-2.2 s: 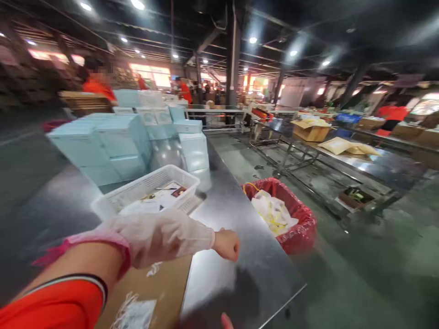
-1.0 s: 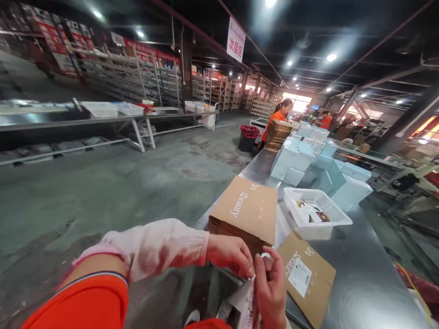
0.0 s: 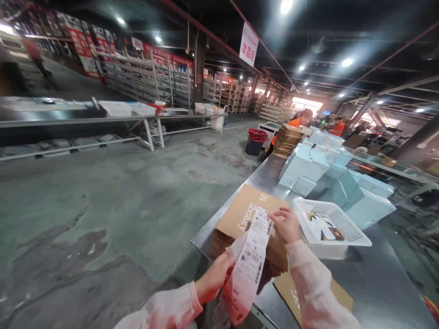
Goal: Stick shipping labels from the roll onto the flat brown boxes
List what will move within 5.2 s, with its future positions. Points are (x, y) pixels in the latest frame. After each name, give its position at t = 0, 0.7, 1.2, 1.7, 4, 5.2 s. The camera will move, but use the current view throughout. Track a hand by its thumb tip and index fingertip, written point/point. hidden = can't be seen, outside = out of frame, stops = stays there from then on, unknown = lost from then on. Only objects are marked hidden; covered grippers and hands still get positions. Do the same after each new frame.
strip of white shipping labels: (246, 271) (237, 262) (266, 263) (277, 284) (271, 296) (223, 272)
flat brown box: (254, 219) (254, 219) (315, 251) (332, 309) stops
left hand: (240, 256)/(239, 261) (229, 224)/(235, 218) (261, 246)/(261, 236) (261, 225)/(258, 216) (268, 276)/(267, 277) (226, 271)/(229, 275)

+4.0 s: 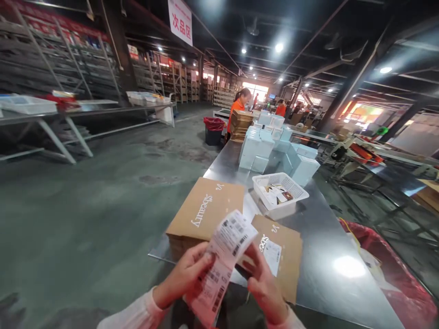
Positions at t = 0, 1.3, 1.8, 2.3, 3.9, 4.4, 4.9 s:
strip of white shipping labels: (221, 267) (177, 267) (201, 266) (229, 265) (185, 263) (196, 251) (208, 238)
flat brown box: (206, 210) (206, 210) (238, 231) (279, 258) (254, 238) stops
flat brown box: hidden hidden hidden (204, 212) (204, 212) (216, 210) (234, 222)
left hand: (215, 252)/(219, 253) (178, 265)/(188, 266) unknown
right hand: (238, 271)/(239, 245) (197, 229)/(199, 214) unknown

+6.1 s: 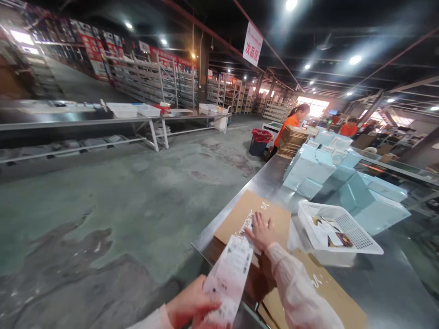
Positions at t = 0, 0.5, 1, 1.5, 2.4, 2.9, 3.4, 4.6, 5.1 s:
strip of white shipping labels: (228, 279) (237, 253) (267, 284) (252, 306) (236, 286) (232, 257) (264, 276) (225, 285) (226, 258)
flat brown box: (254, 226) (266, 241) outside (336, 311) (336, 311) (336, 311) hidden hidden hidden
flat brown box: hidden hidden (252, 232) (252, 232) (252, 232) (264, 238) (326, 323) (325, 305) (325, 305)
flat brown box: hidden hidden hidden hidden hidden hidden (251, 233) (251, 233) (260, 236)
left hand: (222, 306)/(228, 302) (240, 219)/(241, 218) (266, 283)/(265, 276) (264, 281)/(260, 283) (222, 313)/(231, 312) (240, 220)/(240, 220) (262, 276)/(262, 270) (218, 313)/(226, 313) (236, 219)/(237, 216)

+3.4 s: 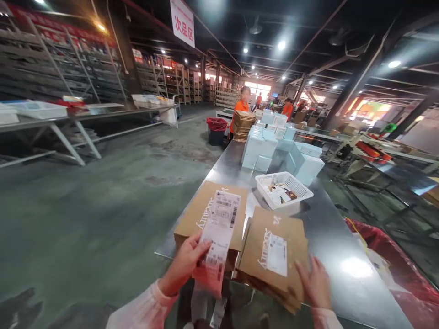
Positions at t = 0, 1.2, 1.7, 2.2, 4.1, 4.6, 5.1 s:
strip of white shipping labels: (218, 240) (190, 264) (192, 243) (203, 257) (186, 265) (192, 241) (222, 241)
flat brown box: (274, 251) (267, 240) (267, 240) hidden hidden hidden hidden
flat brown box: (209, 215) (209, 215) (220, 212) (275, 253) (256, 235) (256, 235) hidden
flat brown box: hidden hidden hidden (213, 212) (213, 212) (220, 211) (274, 250)
left hand: (214, 240)/(218, 237) (184, 288)/(196, 285) (194, 205)/(196, 202) (205, 241)/(210, 241) (178, 286)/(190, 288) (198, 205)/(200, 207) (217, 252)/(222, 234)
right hand: (292, 259)/(297, 250) (209, 208)/(213, 197) unknown

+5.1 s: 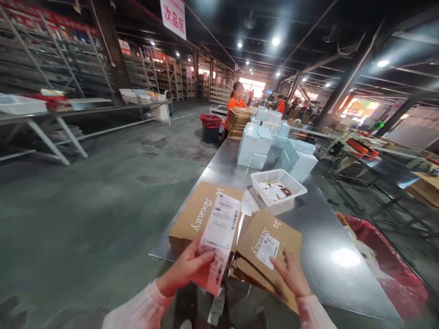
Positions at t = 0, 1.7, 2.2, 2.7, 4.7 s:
strip of white shipping labels: (218, 240) hidden (190, 240) (222, 249) (213, 241)
flat brown box: (270, 247) (258, 236) (258, 236) hidden hidden
flat brown box: (204, 215) (204, 215) (217, 214) (270, 246) (268, 271)
flat brown box: hidden hidden hidden (204, 214) (267, 233)
right hand: (273, 257)/(275, 251) (206, 208)/(213, 197) unknown

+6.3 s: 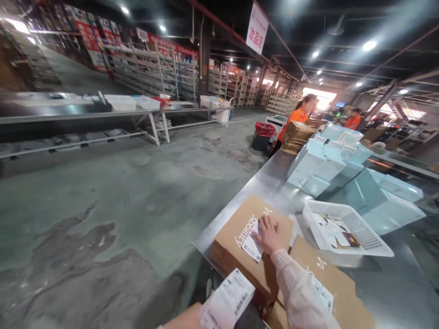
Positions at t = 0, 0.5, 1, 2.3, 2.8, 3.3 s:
strip of white shipping labels: (226, 302) (237, 251) (270, 300) (225, 299) (233, 255) (267, 293)
flat brown box: (254, 238) (267, 246) outside (337, 311) (337, 311) hidden
flat brown box: hidden hidden (252, 241) (252, 241) (261, 247) hidden
left hand: outside/(227, 327) (243, 224)/(240, 219) (276, 302)/(272, 298) (219, 312)/(223, 313) (246, 225)/(243, 224) (272, 302)/(266, 293)

